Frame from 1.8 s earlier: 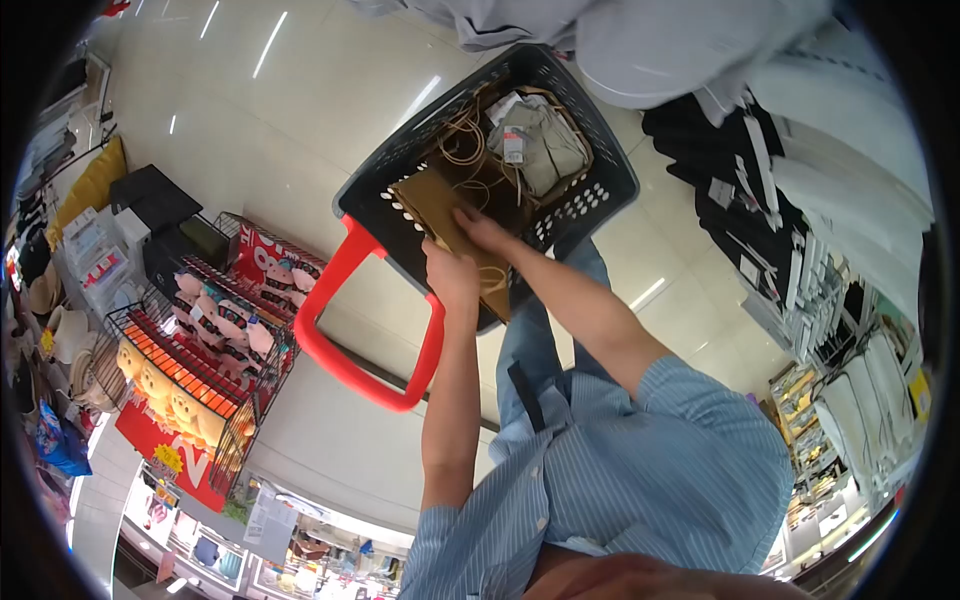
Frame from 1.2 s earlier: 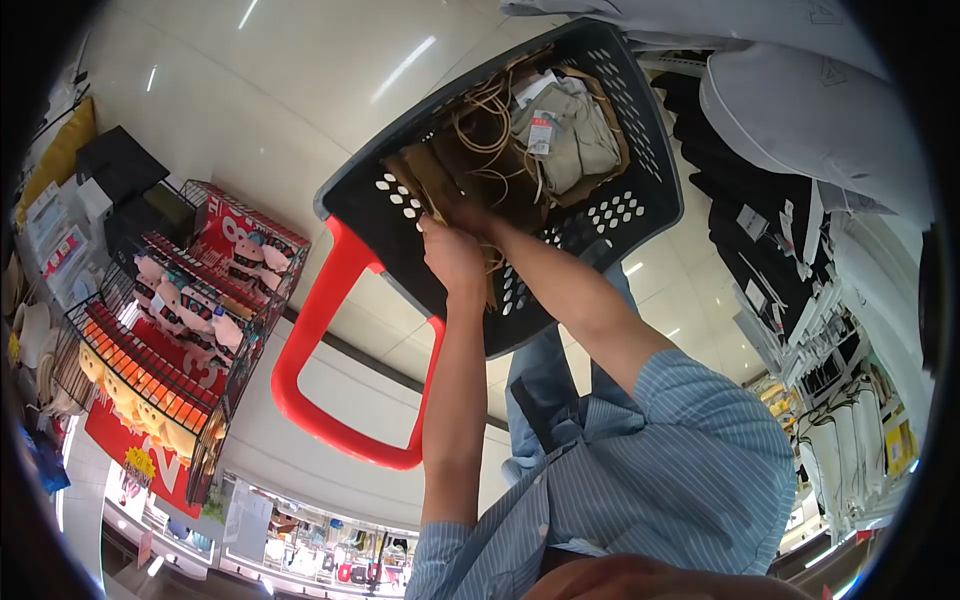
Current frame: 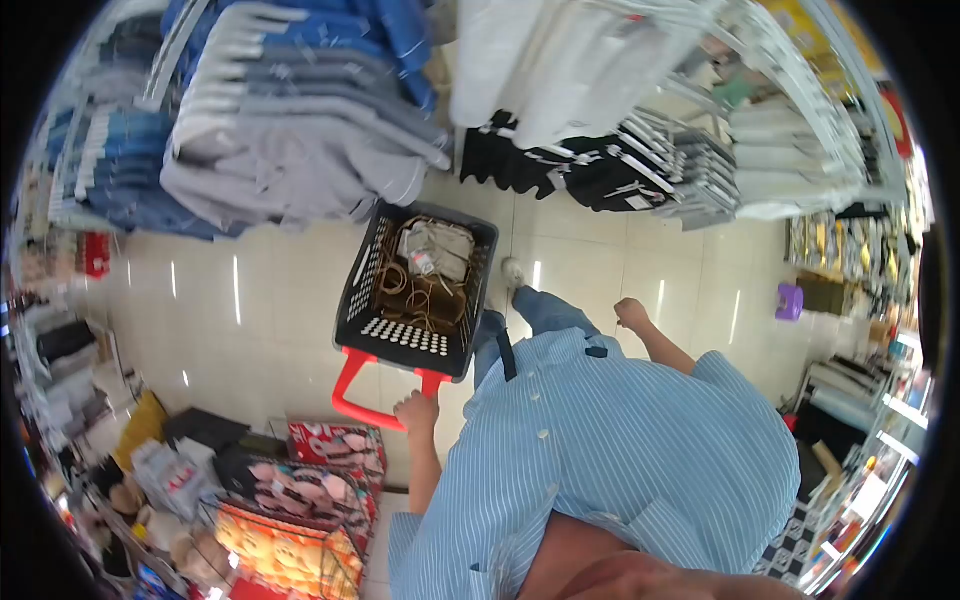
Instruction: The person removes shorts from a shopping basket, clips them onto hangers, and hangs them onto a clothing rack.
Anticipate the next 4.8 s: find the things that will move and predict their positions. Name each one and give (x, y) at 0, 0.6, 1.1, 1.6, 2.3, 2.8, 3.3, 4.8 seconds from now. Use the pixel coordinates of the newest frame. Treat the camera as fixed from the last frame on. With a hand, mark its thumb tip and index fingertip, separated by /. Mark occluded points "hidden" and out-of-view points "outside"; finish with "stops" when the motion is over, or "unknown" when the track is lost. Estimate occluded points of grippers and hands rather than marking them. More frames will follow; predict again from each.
black shopping basket with red handle: (418, 288) (436, 288) (501, 280) (527, 293) (543, 331) (507, 313) stops
khaki shorts: (437, 249) (437, 249) (437, 249) (437, 249) (437, 249) (437, 249) (508, 278) (716, 201)
left hand: (435, 393)/(417, 403) (435, 404)/(418, 402) (543, 357)/(525, 365) (587, 376)/(575, 386) (578, 404)/(565, 405) (549, 310)/(533, 315) (503, 275)/(493, 275) (778, 214)/(778, 191)
right hand: (616, 307)/(618, 314) (644, 344)/(646, 347) (703, 324)/(701, 328) (694, 326)/(692, 326) (720, 265)/(717, 267) (714, 311)/(711, 306) (727, 340)/(725, 342) (814, 246)/(810, 228)

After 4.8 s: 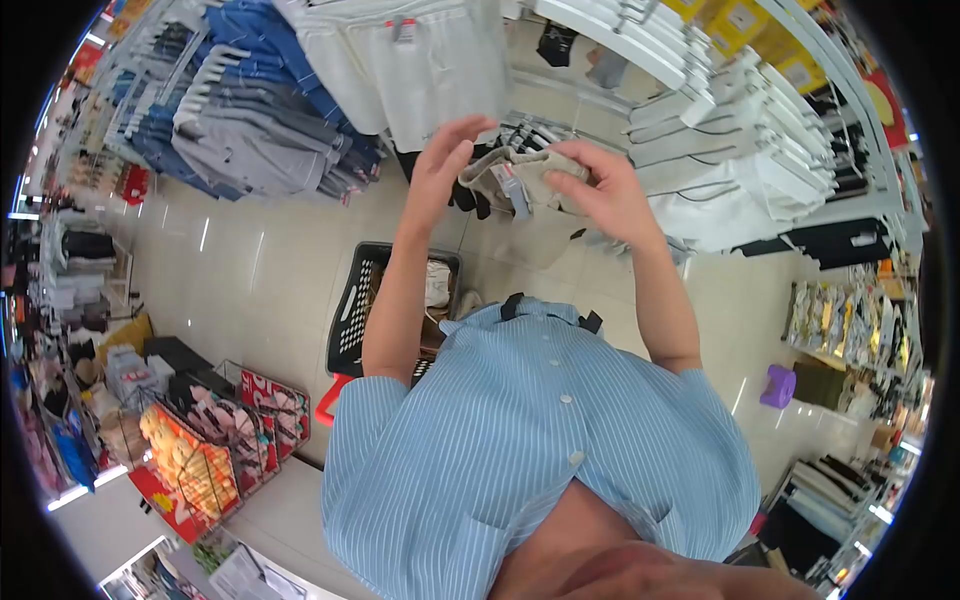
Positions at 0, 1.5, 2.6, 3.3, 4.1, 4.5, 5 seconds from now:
khaki shorts: (518, 180) (542, 183) (570, 194) (560, 179) (548, 189) (545, 192) (510, 201)
left hand: (473, 145)/(487, 123) (451, 93)/(424, 95) (462, 95)/(457, 94) (431, 97)/(433, 75) (464, 82)/(464, 86) (492, 105)/(490, 103) (497, 133)/(490, 137)
right hand: (551, 178)/(548, 158) (689, 167)/(699, 171) (698, 179)/(712, 180) (689, 170)/(697, 151) (681, 176)/(686, 164) (646, 184)/(650, 166) (694, 87)/(701, 104)

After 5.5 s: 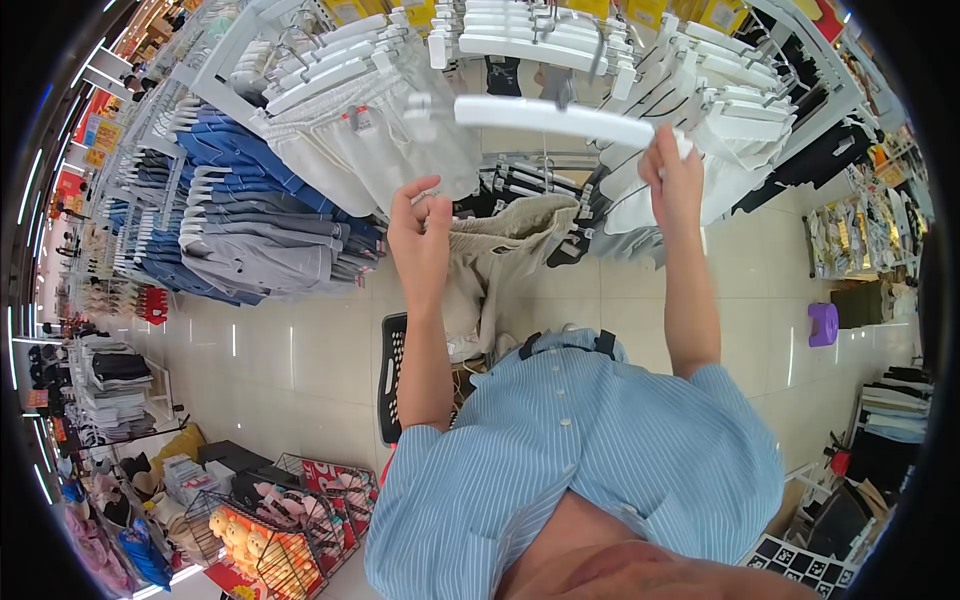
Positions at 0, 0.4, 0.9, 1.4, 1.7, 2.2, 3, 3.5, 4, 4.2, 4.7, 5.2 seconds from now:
khaki shorts: (492, 262) (526, 255) (633, 269) (669, 307) (663, 319) (648, 307) (652, 299) (671, 305) (649, 269) (659, 276) (613, 303) (614, 278)
white clip hanger: (555, 117) (627, 199) (661, 247) (684, 278) (680, 297) (674, 288) (664, 283) (682, 276) (628, 252) (637, 276) (600, 283) (536, 224)
left hand: (442, 196)/(442, 191) (507, 199)/(502, 188) (620, 221)/(617, 234) (676, 276)/(663, 281) (674, 290)/(667, 284) (664, 295)/(656, 280) (646, 297)/(648, 243) (659, 283)/(650, 259) (593, 261)/(561, 248) (616, 274)/(580, 251) (525, 274)/(513, 252) (451, 256)/(452, 238)
right hand: (664, 126)/(661, 143) (708, 220)/(699, 232) (698, 267)/(687, 272) (702, 269)/(696, 242) (686, 278)/(673, 256) (680, 279)/(677, 253) (674, 292)/(676, 266) (676, 287)/(679, 240) (667, 274)/(673, 246) (662, 246)/(665, 209) (647, 289)/(633, 264) (697, 280)/(703, 271)

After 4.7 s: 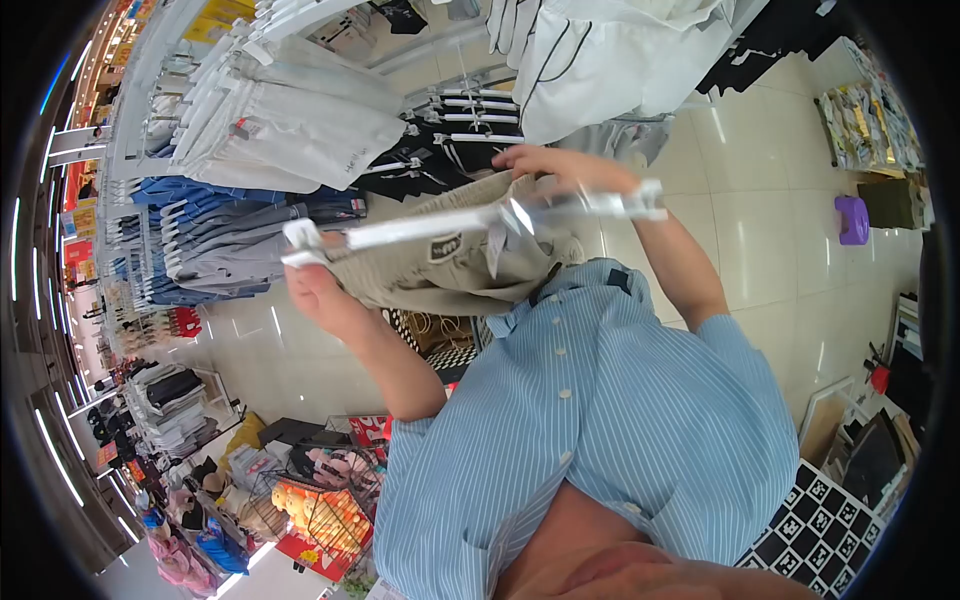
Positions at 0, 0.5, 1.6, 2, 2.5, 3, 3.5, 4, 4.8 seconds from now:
khaki shorts: (458, 252) (443, 226) (481, 233) (530, 278) (556, 268) (573, 274) (559, 277) (492, 214) (373, 114)
white clip hanger: (480, 219) (416, 165) (460, 213) (520, 254) (544, 246) (555, 255) (556, 243) (461, 148) (312, 40)
left hand: (295, 271)/(313, 239) (277, 256)/(293, 230) (420, 233)/(398, 237) (544, 248)/(546, 213) (544, 246)/(548, 215) (568, 255)/(564, 222) (575, 245)/(571, 219) (412, 204)/(362, 195) (265, 115)/(283, 116)
right hand: (531, 216)/(512, 188) (579, 199)/(584, 184) (555, 235)/(564, 219) (563, 275)/(565, 259) (603, 260)/(605, 246) (598, 266)/(601, 253) (574, 250)/(576, 208) (584, 145)/(590, 124) (437, 3)/outside

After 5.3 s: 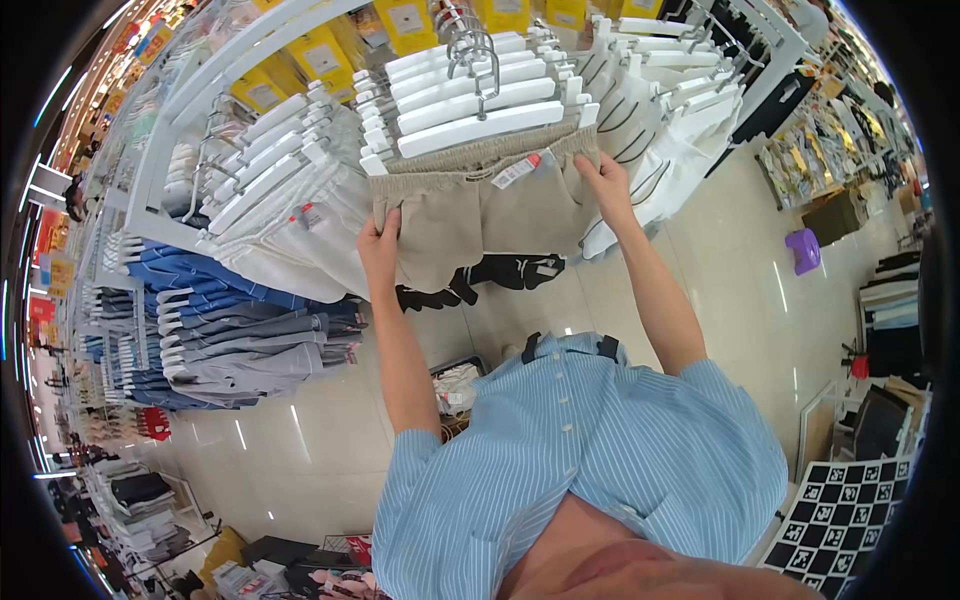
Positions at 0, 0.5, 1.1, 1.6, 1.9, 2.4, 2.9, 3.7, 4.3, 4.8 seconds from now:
khaki shorts: (487, 210) (488, 208) (510, 226) (522, 213) (521, 204) (522, 201) (490, 203) (504, 198) (497, 221) (488, 213)
left hand: (395, 215)/(396, 212) (432, 269)/(425, 266) (438, 310)/(433, 312) (496, 365)/(474, 364) (539, 276)/(510, 266) (517, 184)/(501, 180) (535, 188)/(531, 184) (406, 194)/(390, 192) (410, 232)/(406, 234) (420, 231)/(413, 236)
right hand: (577, 159)/(573, 154) (577, 242)/(580, 237) (616, 279)/(622, 281) (628, 289)/(630, 294) (624, 299)/(622, 296) (574, 220)/(570, 196) (560, 186)/(557, 180) (609, 146)/(615, 132) (588, 190)/(587, 191) (519, 177)/(510, 151)

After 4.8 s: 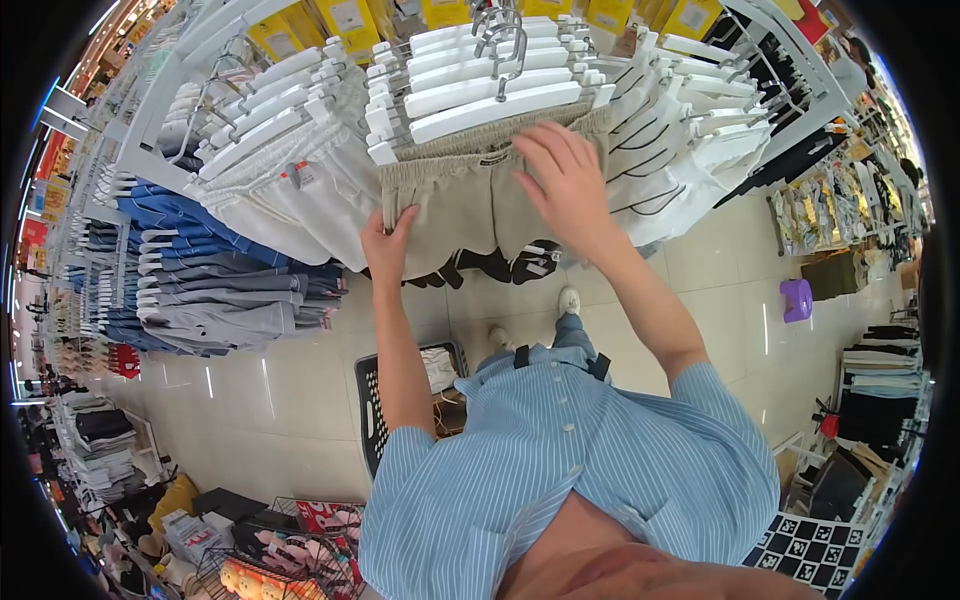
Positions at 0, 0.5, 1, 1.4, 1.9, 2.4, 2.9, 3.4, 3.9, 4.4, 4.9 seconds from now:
khaki shorts: (487, 202) (482, 206) (507, 216) (503, 208) (496, 191) (499, 190) (507, 174) (497, 180) (511, 171) (505, 179) (502, 176)
white clip hanger: (497, 108) (497, 108) (497, 108) (497, 108) (497, 108) (502, 106) (497, 89) (493, 104) (498, 106) (501, 104) (522, 101)
left hand: (413, 209)/(405, 212) (527, 166)/(520, 168) (536, 172)/(494, 185) (468, 189)/(451, 168) (436, 149)/(417, 120) (463, 113)/(454, 92) (457, 100)/(439, 73) (472, 187)/(388, 153) (473, 198)/(397, 166) (461, 234)/(404, 216) (461, 241)/(415, 225)
right hand: (526, 172)/(523, 142) (536, 201)/(523, 182) (550, 191)/(549, 179) (557, 165)/(566, 153) (572, 152)/(575, 146) (555, 112)/(561, 91) (544, 82)/(550, 69) (529, 76)/(531, 73) (512, 85)/(523, 86) (514, 67)/(517, 64) (601, 41)/(606, 28)

